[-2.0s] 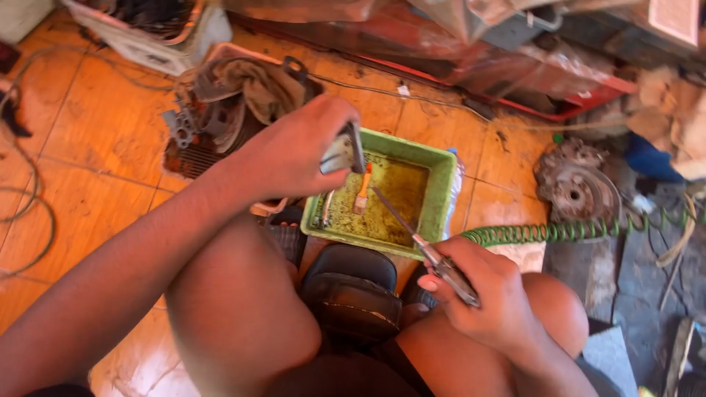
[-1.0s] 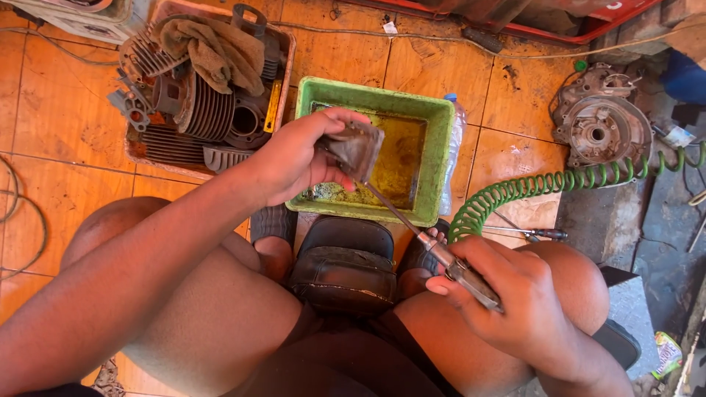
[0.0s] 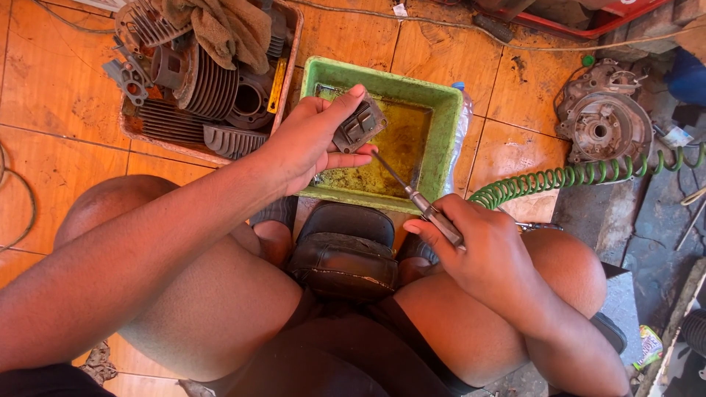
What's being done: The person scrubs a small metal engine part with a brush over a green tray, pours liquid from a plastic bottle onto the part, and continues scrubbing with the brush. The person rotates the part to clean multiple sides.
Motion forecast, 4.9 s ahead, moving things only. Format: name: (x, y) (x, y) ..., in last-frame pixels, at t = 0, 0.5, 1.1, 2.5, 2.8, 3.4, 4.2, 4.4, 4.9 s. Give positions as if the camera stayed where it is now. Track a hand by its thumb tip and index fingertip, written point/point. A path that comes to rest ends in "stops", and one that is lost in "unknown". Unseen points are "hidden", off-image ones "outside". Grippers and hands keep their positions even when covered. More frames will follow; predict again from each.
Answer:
small metal reed valve block: (357, 122) (357, 131) (355, 133) (358, 140) (358, 140) (357, 142) (356, 120) (353, 122) (360, 147)
metal air blow gun with green coiled hose: (432, 215) (423, 217) (423, 215) (416, 215) (421, 212) (419, 213) (433, 215) (434, 218) (425, 229)
left hand: (360, 89)/(357, 118) (352, 89)/(369, 125) (344, 91)/(364, 122) (355, 96)/(370, 142) (356, 95)/(373, 139) (359, 100)/(370, 140) (359, 112)/(354, 115) (354, 88)/(358, 101) (370, 119)/(369, 133)
right hand: (412, 227)/(443, 227) (402, 229)/(431, 227) (400, 229)/(438, 229) (390, 229)/(427, 226) (396, 225)/(434, 222) (396, 225)/(435, 223) (411, 230)/(447, 231) (413, 234)/(446, 233) (402, 247)/(431, 238)

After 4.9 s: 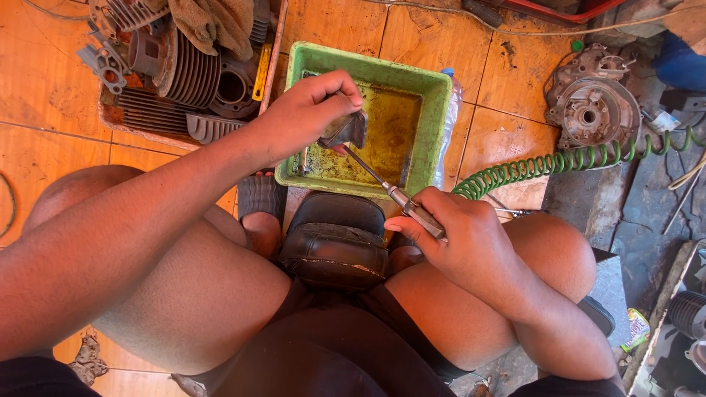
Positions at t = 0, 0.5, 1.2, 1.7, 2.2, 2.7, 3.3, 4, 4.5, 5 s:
small metal reed valve block: (346, 128) (338, 135) (338, 149) (341, 153) (339, 149) (340, 148) (341, 141) (343, 139) (352, 127) (360, 134)
metal air blow gun with green coiled hose: (414, 210) (407, 208) (399, 208) (400, 209) (398, 212) (395, 215) (391, 219) (390, 216) (397, 210) (403, 200)
left hand: (355, 99)/(356, 113) (363, 132)/(353, 118) (353, 135)/(355, 131) (350, 135)/(353, 133) (349, 130)/(353, 131) (349, 125)/(354, 128) (333, 119)/(336, 126) (339, 113)/(340, 125) (337, 103)/(350, 103) (348, 120)/(361, 111)
right hand: (391, 228)/(420, 219) (387, 222)/(419, 214) (382, 218)/(410, 211) (383, 216)/(410, 211) (384, 222)/(411, 218) (381, 227)/(408, 225) (375, 231)/(402, 221) (370, 227)/(401, 217) (380, 217)/(408, 212) (385, 207)/(414, 204)

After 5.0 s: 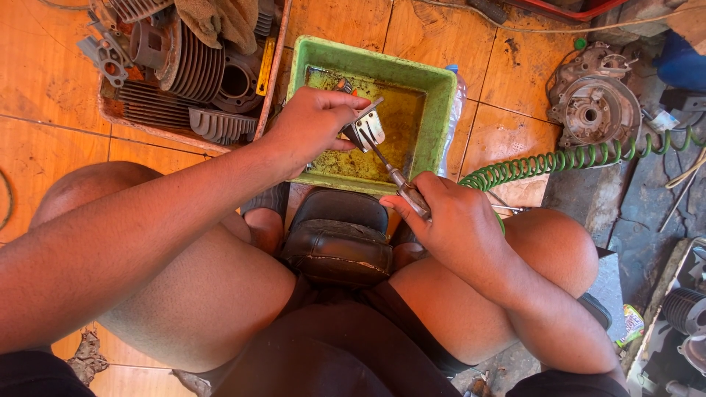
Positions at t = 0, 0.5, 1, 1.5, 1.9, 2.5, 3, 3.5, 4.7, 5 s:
small metal reed valve block: (365, 126) (369, 129) (367, 133) (344, 108) (349, 114) (351, 127) (351, 131) (351, 130) (371, 89) (351, 75)
metal air blow gun with green coiled hose: (408, 193) (415, 189) (428, 180) (418, 205) (415, 200) (419, 194) (420, 198) (420, 198) (466, 212) (464, 195)
left hand: (354, 111)/(367, 102) (356, 119)/(372, 105) (353, 122)/(372, 110) (331, 99)/(341, 83) (328, 105)/(344, 88) (323, 112)/(359, 101) (332, 106)/(365, 104) (342, 106)/(371, 106) (378, 92)/(391, 54) (357, 64)/(371, 42)
right hand: (390, 200)/(419, 197) (395, 194)/(425, 193) (404, 183)/(433, 185) (396, 215)/(429, 213) (388, 218)/(429, 214) (390, 216)/(428, 211) (388, 218)/(430, 214) (387, 220)/(423, 212) (457, 227)/(463, 209) (448, 197)/(480, 177)

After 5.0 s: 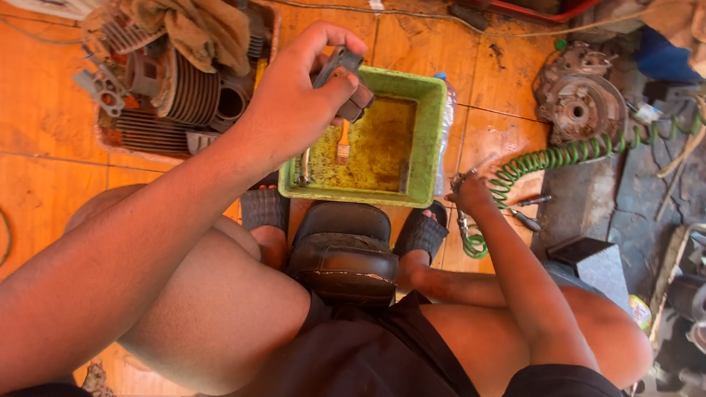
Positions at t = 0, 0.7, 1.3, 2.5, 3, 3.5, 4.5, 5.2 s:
small metal reed valve block: (346, 86) (277, 41) (317, 58) (306, 83) (306, 91) (338, 140) (339, 147) (333, 146)
metal air blow gun with green coiled hose: (459, 193) (431, 205) stops
clear plastic bottle with blue cap: (446, 132) (446, 132) (446, 132) (445, 141) (475, 83) (400, 225) (389, 229) (397, 233)
left hand: (351, 75)/(363, 55) (258, 22)/(274, 42) (319, 40)/(329, 13) (298, 70)/(322, 44) (294, 77)/(307, 51) (325, 134)/(331, 124) (334, 138)/(337, 129) (331, 137)/(340, 126)
right hand: (444, 198)/(473, 176) (479, 187)/(485, 188) (334, 143)/(348, 151) (447, 145)/(453, 141) (482, 80)/(485, 98) (399, 233)/(403, 211) (398, 227)/(399, 218) (409, 226)/(404, 219)

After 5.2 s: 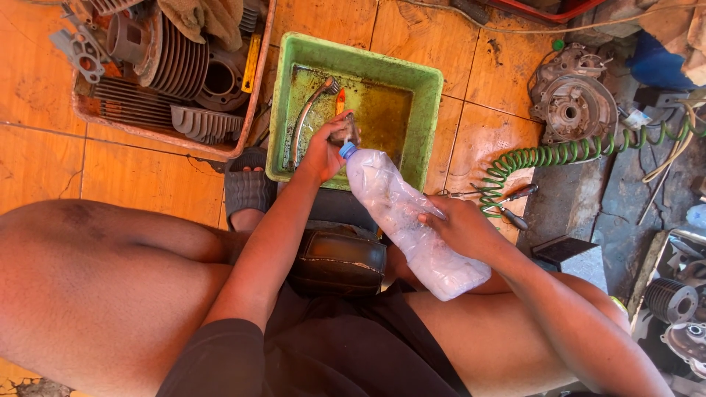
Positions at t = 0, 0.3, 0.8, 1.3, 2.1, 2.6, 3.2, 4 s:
small metal reed valve block: (343, 132) (341, 132) (341, 139) (345, 137) (345, 137) (332, 154) (342, 141) (329, 117)
clear plastic bottle with blue cap: (410, 223) (413, 214) (402, 211) (396, 214) (379, 203) (387, 203) (492, 141) (447, 69)
left hand: (342, 123)/(351, 112) (334, 119)/(358, 120) (335, 123)/(357, 130) (339, 125)/(350, 126) (335, 122)/(347, 119) (333, 136)/(344, 141) (338, 124)/(351, 131) (338, 102)/(322, 101)
right hand: (422, 216)/(417, 210) (424, 213)/(415, 208) (425, 216)/(407, 208) (431, 211)/(417, 210) (441, 206)/(423, 199) (445, 212)/(423, 204) (482, 158)/(492, 151) (347, 120)/(352, 127)

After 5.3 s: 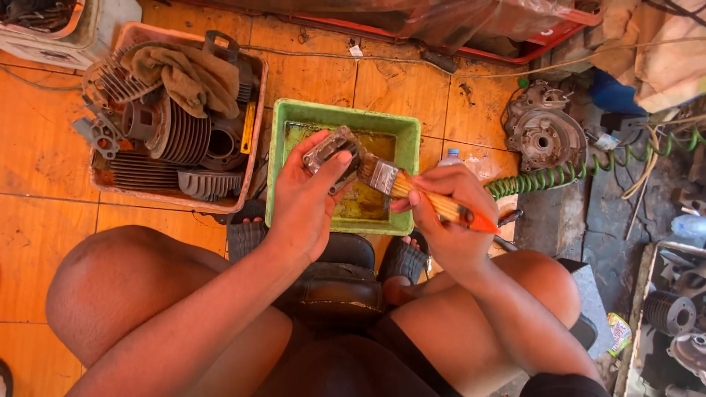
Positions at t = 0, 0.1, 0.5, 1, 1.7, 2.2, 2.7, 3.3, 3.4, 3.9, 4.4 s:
small metal reed valve block: (335, 156) (338, 154) (347, 156) (346, 158) (362, 171) (363, 178) (364, 178) (358, 181) (358, 182) (353, 173) (379, 175)
orange-handled paintbrush: (425, 196) (422, 201) (411, 204) (403, 217) (435, 205) (443, 200) (443, 205) (419, 224) (431, 218) (441, 224) (457, 194)
left hand: (348, 157)/(327, 134) (352, 154)/(331, 132) (355, 157)/(336, 135) (354, 156)/(338, 142) (347, 157)/(352, 147) (345, 167)/(352, 157) (346, 167)/(352, 159) (345, 169)/(349, 161) (348, 168)/(352, 160) (352, 170)/(346, 148) (368, 173)/(378, 154)
right hand: (408, 189)/(415, 186) (402, 197)/(412, 196) (389, 205)/(394, 206) (381, 219)/(384, 216) (411, 209)/(410, 198) (418, 205)/(415, 194) (418, 204)/(416, 199) (401, 233)/(399, 233) (406, 222)/(404, 218) (413, 232)/(406, 221) (433, 198)/(429, 204)

